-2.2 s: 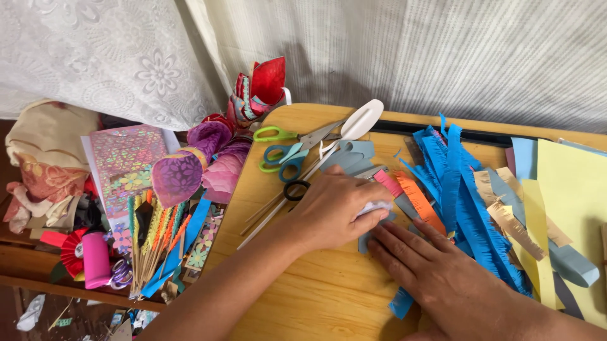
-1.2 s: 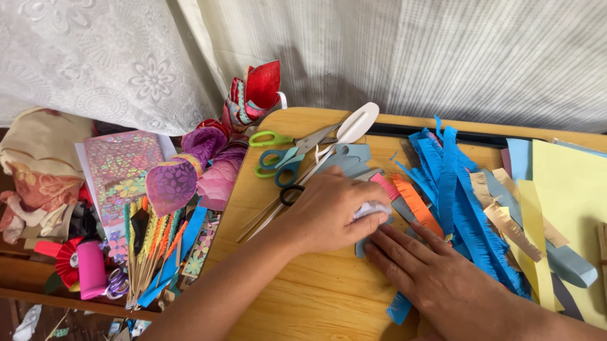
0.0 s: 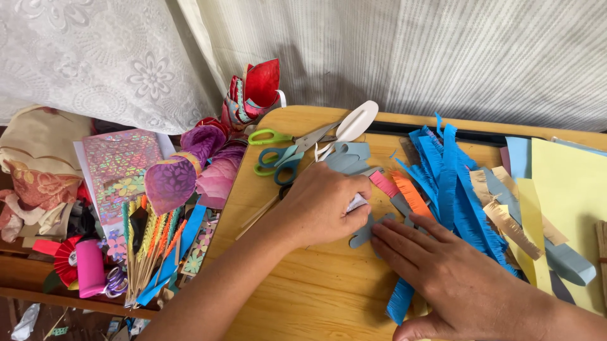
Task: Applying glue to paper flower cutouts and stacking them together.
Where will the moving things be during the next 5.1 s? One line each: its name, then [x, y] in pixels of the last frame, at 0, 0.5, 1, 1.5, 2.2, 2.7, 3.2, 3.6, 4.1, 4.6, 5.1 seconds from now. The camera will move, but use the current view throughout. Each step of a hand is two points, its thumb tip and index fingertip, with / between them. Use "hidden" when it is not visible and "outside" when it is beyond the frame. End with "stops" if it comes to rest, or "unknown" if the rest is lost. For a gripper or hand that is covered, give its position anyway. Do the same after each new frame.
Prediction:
crumpled white paper wad: [357, 202] [357, 193] [369, 201] [365, 198] [366, 200] [363, 199] [361, 187] [353, 182] [358, 196] [358, 190] [364, 193]
left hand: [367, 206]/[363, 199] [370, 192]/[368, 185] [375, 204]/[366, 195] [375, 202]/[371, 194] [381, 203]/[377, 197] [373, 201]/[370, 196] [367, 188]/[363, 180] [367, 190]/[372, 179] [368, 208]/[347, 202] [378, 199]/[365, 190] [380, 194]/[372, 184]
right hand: outside/[372, 243] outside/[372, 242] outside/[373, 239] outside/[374, 239] outside/[374, 240] outside/[373, 238] outside/[371, 239] outside/[366, 243] outside/[374, 242] [382, 338]/[366, 239] outside/[366, 237]

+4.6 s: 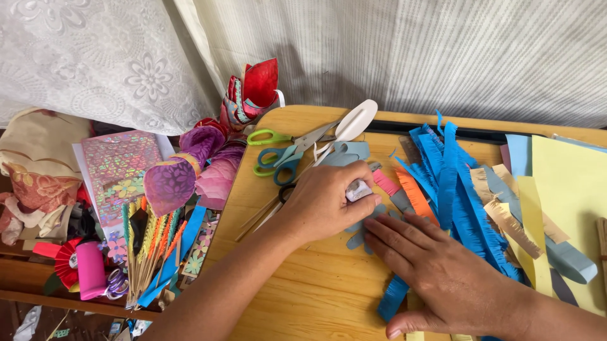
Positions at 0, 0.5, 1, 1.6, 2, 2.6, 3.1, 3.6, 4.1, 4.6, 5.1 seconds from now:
crumpled white paper wad: [358, 190] [364, 193] [364, 200] [363, 197] [361, 195] [365, 195] [360, 193] [359, 200] [361, 204] [361, 197] [363, 202]
left hand: [378, 199]/[365, 190] [380, 194]/[372, 183] [378, 201]/[370, 194] [379, 200]/[372, 192] [372, 193]/[366, 186] [378, 196]/[368, 187] [378, 196]/[372, 189] [375, 205]/[362, 200] [377, 212]/[368, 203] [373, 197]/[365, 185] [380, 208]/[370, 199]

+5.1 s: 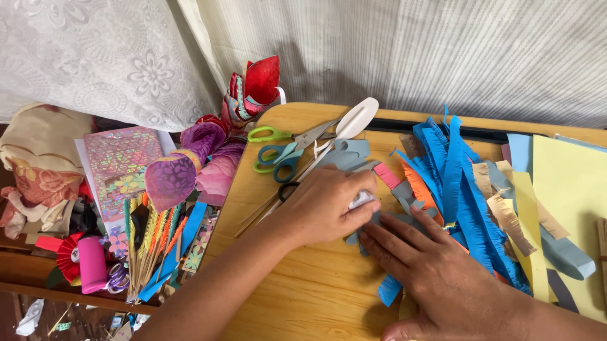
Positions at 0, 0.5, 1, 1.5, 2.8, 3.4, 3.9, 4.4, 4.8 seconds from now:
crumpled white paper wad: [361, 199] [360, 200] [360, 200] [360, 205] [361, 206] [357, 186] [366, 201] [369, 208] [368, 208]
left hand: [379, 205]/[369, 196] [374, 202]/[364, 194] [372, 202]/[361, 191] [374, 207]/[362, 199] [374, 213]/[367, 201] [371, 187]/[358, 179] [378, 197]/[374, 188] [384, 216]/[374, 206] [382, 215]/[371, 204]

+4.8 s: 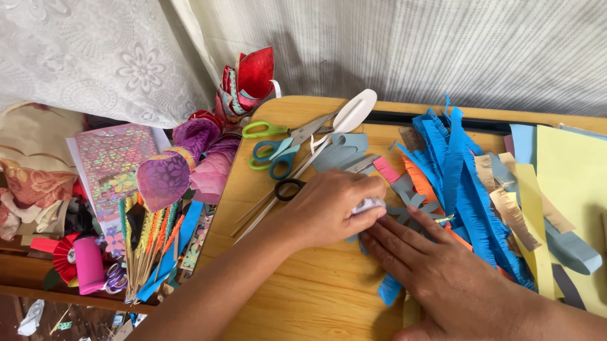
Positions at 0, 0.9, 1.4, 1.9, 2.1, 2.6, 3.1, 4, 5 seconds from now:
crumpled white paper wad: [368, 205] [374, 200] [368, 201] [372, 199] [366, 199] [369, 199] [369, 204] [369, 203] [360, 194]

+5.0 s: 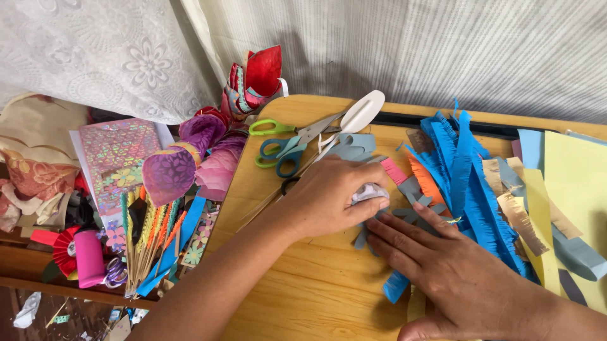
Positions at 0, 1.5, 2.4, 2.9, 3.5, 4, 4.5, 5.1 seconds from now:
blue-gray paper flower cutout: [366, 228] [368, 226] [367, 226] [369, 228] [368, 224] [373, 219] [373, 221] [372, 215]
left hand: [386, 202]/[383, 190] [384, 198]/[374, 186] [386, 189]/[377, 181] [388, 198]/[375, 191] [385, 190]/[380, 177] [381, 191]/[369, 184] [385, 194]/[373, 187] [380, 186]/[373, 176]
right hand: outside/[369, 239] outside/[366, 237] outside/[367, 239] outside/[368, 237] outside/[367, 237] [389, 336]/[373, 229] stops

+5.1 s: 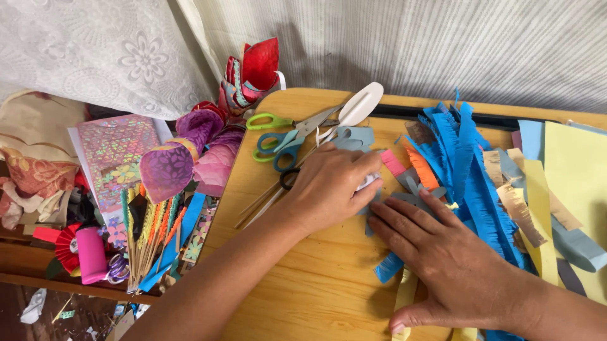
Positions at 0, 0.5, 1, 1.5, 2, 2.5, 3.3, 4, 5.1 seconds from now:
crumpled white paper wad: [367, 181] [367, 185] [366, 186] [356, 173] [361, 187] [361, 188] [359, 191] [356, 185] [370, 189]
blue-gray paper flower cutout: [370, 209] [372, 214] [371, 208] [369, 204] [372, 203] [374, 204] [374, 204] [374, 203] [383, 214]
left hand: [378, 179]/[371, 169] [386, 187]/[376, 179] [374, 182]/[373, 164] [373, 175]/[362, 165] [368, 183]/[364, 172] [374, 189]/[365, 181] [374, 200]/[365, 188] [372, 188]/[364, 184] [391, 197]/[378, 184]
right hand: [386, 332]/[370, 222] [388, 331]/[371, 221] [387, 332]/[369, 221] [388, 324]/[371, 221] [386, 319]/[373, 216] [385, 318]/[372, 217] [385, 318]/[374, 216] [390, 319]/[370, 218] [378, 328]/[373, 221]

